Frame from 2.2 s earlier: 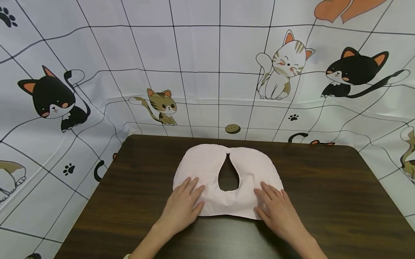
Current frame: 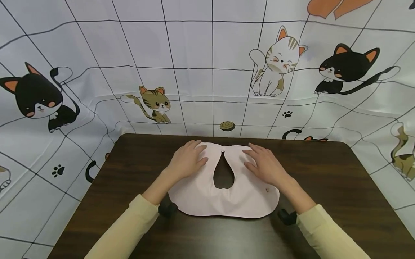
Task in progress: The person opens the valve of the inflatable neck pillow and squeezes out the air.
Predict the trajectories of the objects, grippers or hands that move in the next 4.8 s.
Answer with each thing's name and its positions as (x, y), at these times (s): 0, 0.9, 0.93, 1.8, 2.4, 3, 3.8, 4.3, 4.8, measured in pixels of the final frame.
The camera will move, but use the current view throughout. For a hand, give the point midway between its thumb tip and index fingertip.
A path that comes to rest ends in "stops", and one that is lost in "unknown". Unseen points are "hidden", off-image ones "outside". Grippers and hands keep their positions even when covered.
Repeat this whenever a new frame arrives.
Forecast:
left hand: (204, 154) (211, 155) (211, 155) (205, 153) (203, 159) (203, 161) (203, 170) (204, 177) (204, 178)
right hand: (241, 158) (230, 157) (230, 157) (240, 155) (238, 161) (238, 164) (243, 168) unknown

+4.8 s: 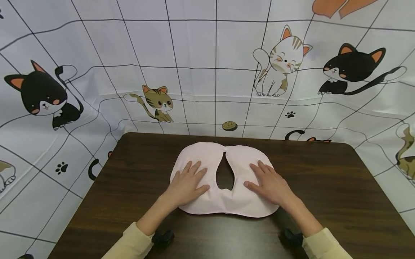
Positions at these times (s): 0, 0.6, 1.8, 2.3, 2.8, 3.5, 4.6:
left hand: (206, 177) (203, 184) (203, 189) (203, 194) (200, 195) (201, 195) (218, 210)
right hand: (246, 174) (249, 179) (248, 186) (244, 192) (245, 198) (245, 197) (225, 212)

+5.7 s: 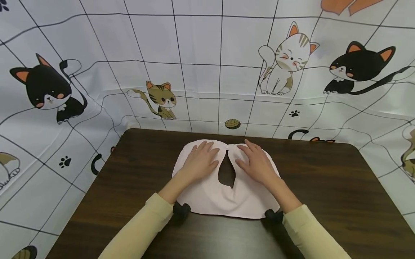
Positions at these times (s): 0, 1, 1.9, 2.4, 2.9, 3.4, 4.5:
left hand: (216, 156) (217, 156) (211, 157) (209, 161) (210, 161) (209, 161) (206, 169)
right hand: (235, 154) (235, 157) (243, 160) (243, 165) (239, 165) (240, 166) (248, 172)

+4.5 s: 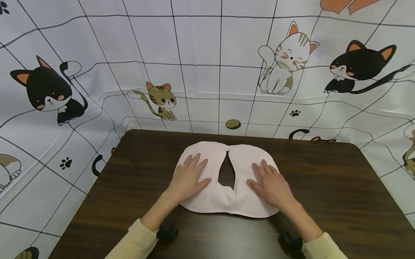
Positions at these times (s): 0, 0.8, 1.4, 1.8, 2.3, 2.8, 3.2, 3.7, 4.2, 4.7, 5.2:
left hand: (206, 169) (206, 173) (205, 176) (203, 183) (203, 186) (200, 185) (208, 189) (213, 193) (212, 194) (211, 187) (219, 155)
right hand: (248, 172) (247, 175) (250, 178) (250, 184) (251, 186) (252, 186) (243, 188) (238, 194) (239, 196) (239, 191) (237, 156)

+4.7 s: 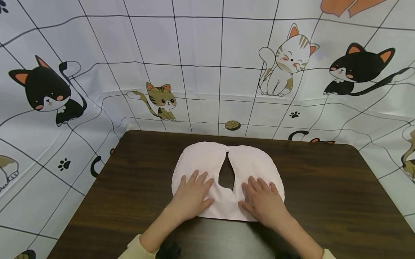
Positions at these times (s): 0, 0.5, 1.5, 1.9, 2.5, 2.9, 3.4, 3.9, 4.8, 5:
left hand: (211, 189) (219, 156) (220, 156) (219, 156) (211, 154) (210, 161) (210, 164) (210, 163) (209, 169) (209, 169)
right hand: (239, 193) (237, 157) (232, 158) (233, 158) (239, 160) (239, 166) (239, 168) (241, 168) (242, 176) (242, 177)

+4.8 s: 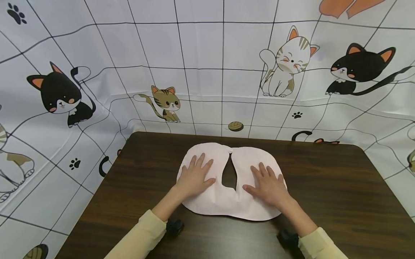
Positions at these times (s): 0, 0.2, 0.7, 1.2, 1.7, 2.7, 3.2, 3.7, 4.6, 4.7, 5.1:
right hand: (245, 176) (245, 177) (246, 178) (249, 180) (249, 186) (248, 190) (243, 204) (244, 206) (241, 162) (242, 154) (239, 154)

